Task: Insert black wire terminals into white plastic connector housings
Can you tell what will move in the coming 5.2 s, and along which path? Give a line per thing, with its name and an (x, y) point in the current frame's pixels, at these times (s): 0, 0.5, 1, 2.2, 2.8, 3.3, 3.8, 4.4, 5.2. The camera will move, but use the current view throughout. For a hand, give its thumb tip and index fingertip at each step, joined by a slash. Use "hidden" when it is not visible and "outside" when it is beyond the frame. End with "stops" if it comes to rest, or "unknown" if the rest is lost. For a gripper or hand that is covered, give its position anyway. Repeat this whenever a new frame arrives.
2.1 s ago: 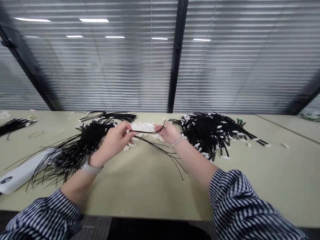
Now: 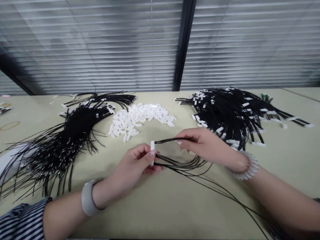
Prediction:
black wire harness with white connectors: (179, 157) (170, 145) (177, 147) (183, 150) (184, 151) (183, 149) (182, 149) (186, 156) (186, 158)
left hand: (156, 151)/(155, 157) (148, 144)/(147, 149) (151, 148)/(148, 154) (154, 154)/(154, 158) (156, 155)/(156, 160) (156, 155)/(156, 159) (154, 152)/(154, 158) (157, 158)/(157, 163) (157, 159)/(157, 163)
right hand: (176, 142)/(171, 140) (192, 154)/(196, 158) unknown

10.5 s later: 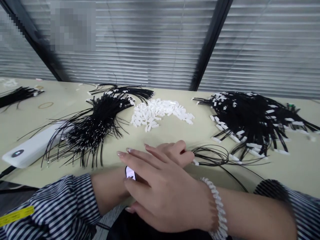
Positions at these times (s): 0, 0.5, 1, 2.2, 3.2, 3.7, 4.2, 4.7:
black wire harness with white connectors: hidden hidden hidden (215, 152) (215, 158) (203, 137) (205, 138) (199, 152)
right hand: (131, 208)/(132, 185) (136, 204)/(130, 173) (202, 137)/(196, 123) (196, 154)/(186, 162) (190, 156)/(189, 162) unknown

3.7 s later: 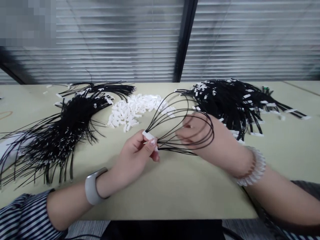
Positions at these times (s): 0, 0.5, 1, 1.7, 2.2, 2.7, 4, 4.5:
black wire harness with white connectors: (178, 132) (178, 134) (174, 149) (174, 151) (173, 152) (173, 153) (169, 135) (168, 133)
left hand: (155, 141)/(155, 148) (153, 137)/(152, 147) (157, 145)/(159, 154) (157, 148)/(160, 157) (160, 148)/(157, 159) (161, 147)/(159, 159) (149, 137)/(153, 143) (147, 136)/(152, 141)

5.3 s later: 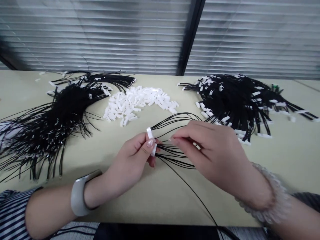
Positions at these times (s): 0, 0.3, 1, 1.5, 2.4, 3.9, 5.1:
black wire harness with white connectors: (173, 145) (174, 149) (175, 149) (176, 150) (177, 153) (173, 131) (171, 142)
left hand: (155, 138)/(159, 148) (159, 142)/(162, 150) (155, 146)/(154, 157) (155, 146)/(158, 154) (157, 150)/(158, 158) (144, 129)/(148, 137) (152, 136)/(156, 143)
right hand: (177, 140)/(174, 145) (178, 141)/(174, 146) (176, 141)/(193, 155) (176, 142)/(192, 154) (172, 144)/(186, 158) unknown

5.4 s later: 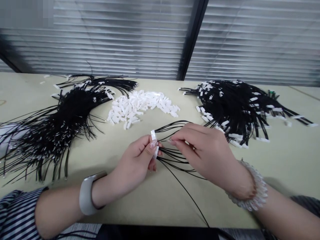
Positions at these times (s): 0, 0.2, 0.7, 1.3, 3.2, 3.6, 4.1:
black wire harness with white connectors: (174, 149) (174, 150) (174, 154) (171, 134) (171, 136) (173, 148) (174, 152)
left hand: (158, 141)/(161, 149) (158, 141)/(161, 151) (161, 144)/(162, 155) (149, 134)/(152, 140) (148, 134)/(153, 140) (154, 141)/(158, 148) (158, 145)/(160, 155)
right hand: (178, 141)/(173, 145) (177, 142)/(172, 146) (176, 143)/(170, 149) (180, 158)/(187, 160) unknown

